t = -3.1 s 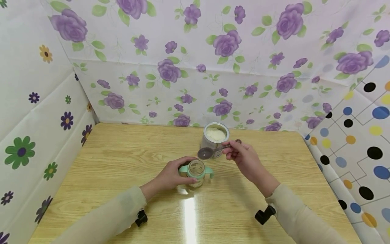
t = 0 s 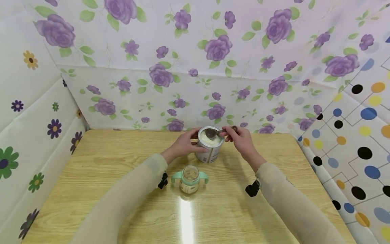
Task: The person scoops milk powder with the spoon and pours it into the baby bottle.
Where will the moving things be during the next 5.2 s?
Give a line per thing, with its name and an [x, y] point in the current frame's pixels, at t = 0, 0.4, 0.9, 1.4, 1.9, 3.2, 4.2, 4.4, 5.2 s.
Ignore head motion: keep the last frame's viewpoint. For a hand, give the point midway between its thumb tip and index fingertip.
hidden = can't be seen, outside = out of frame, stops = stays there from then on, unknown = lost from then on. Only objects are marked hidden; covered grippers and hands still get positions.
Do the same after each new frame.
left hand: [204, 139] [204, 139] [204, 139] [203, 139] [203, 139] [203, 139] [192, 144] [192, 151] [189, 171]
right hand: [221, 128] [214, 129] [215, 132] [224, 131] [227, 133] stops

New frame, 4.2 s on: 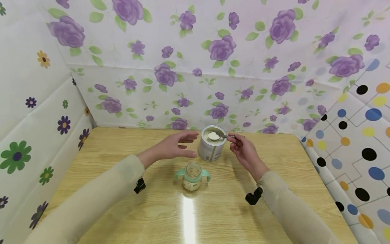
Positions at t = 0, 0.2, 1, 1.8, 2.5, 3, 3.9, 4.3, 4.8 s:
dark metal measuring spoon: [223, 136] [222, 136] [222, 136] [223, 136] [218, 141] [210, 157] [206, 162] [204, 165] [200, 170]
left hand: [195, 142] [195, 149] [192, 169] [194, 172] stops
right hand: [229, 133] [229, 133] [228, 133] [230, 133] [226, 136] [217, 150] [210, 155] [205, 159] [201, 167]

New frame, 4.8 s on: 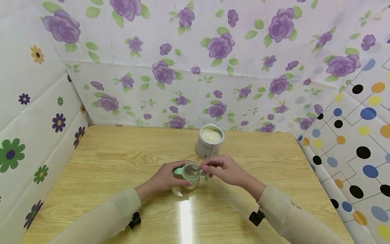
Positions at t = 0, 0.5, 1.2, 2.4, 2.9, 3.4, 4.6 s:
dark metal measuring spoon: [199, 169] [199, 167] [215, 144] [220, 132] stops
left hand: [191, 172] [191, 171] [191, 172] [187, 161] [190, 135] [200, 134] [207, 137]
right hand: [199, 166] [201, 164] [222, 138] [225, 128] [225, 128] [225, 128] [219, 130]

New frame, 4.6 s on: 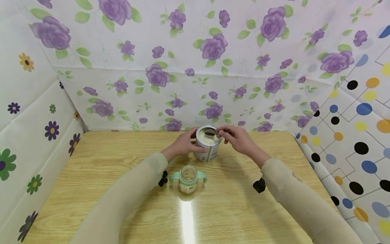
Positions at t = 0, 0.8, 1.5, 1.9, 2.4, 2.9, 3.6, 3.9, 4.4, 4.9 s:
right hand: [216, 131] [217, 134] [225, 132] [226, 132] [225, 133] stops

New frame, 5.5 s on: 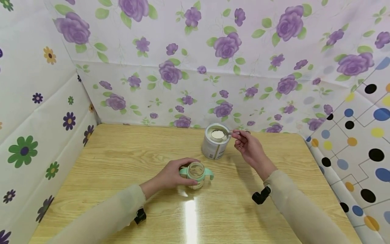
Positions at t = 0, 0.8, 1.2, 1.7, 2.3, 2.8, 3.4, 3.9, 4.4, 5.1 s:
dark metal measuring spoon: [228, 134] [216, 151] [211, 158] [208, 162] [205, 168] [204, 169] [205, 167] [212, 158] [223, 143] [228, 130]
right hand: [234, 130] [223, 143] [216, 150] [211, 155] [205, 167] [206, 167] [207, 163] [216, 151] [229, 137] [233, 125]

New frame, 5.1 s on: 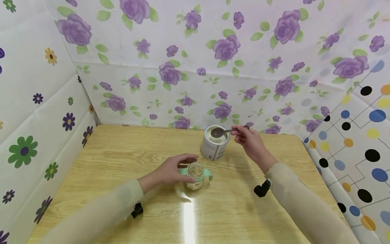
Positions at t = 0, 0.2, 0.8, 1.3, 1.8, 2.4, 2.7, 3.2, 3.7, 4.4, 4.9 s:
dark metal measuring spoon: [227, 131] [225, 132] [226, 136] [227, 136] [226, 136] [227, 132] [226, 130] [230, 133] [226, 140] [227, 136] [227, 136]
left hand: [195, 166] [194, 155] [196, 131] [205, 133] [211, 134] stops
right hand: [232, 126] [230, 128] [229, 131] [230, 131] [229, 131] [229, 128] [227, 127] [228, 131] [226, 134] [231, 132] [233, 132]

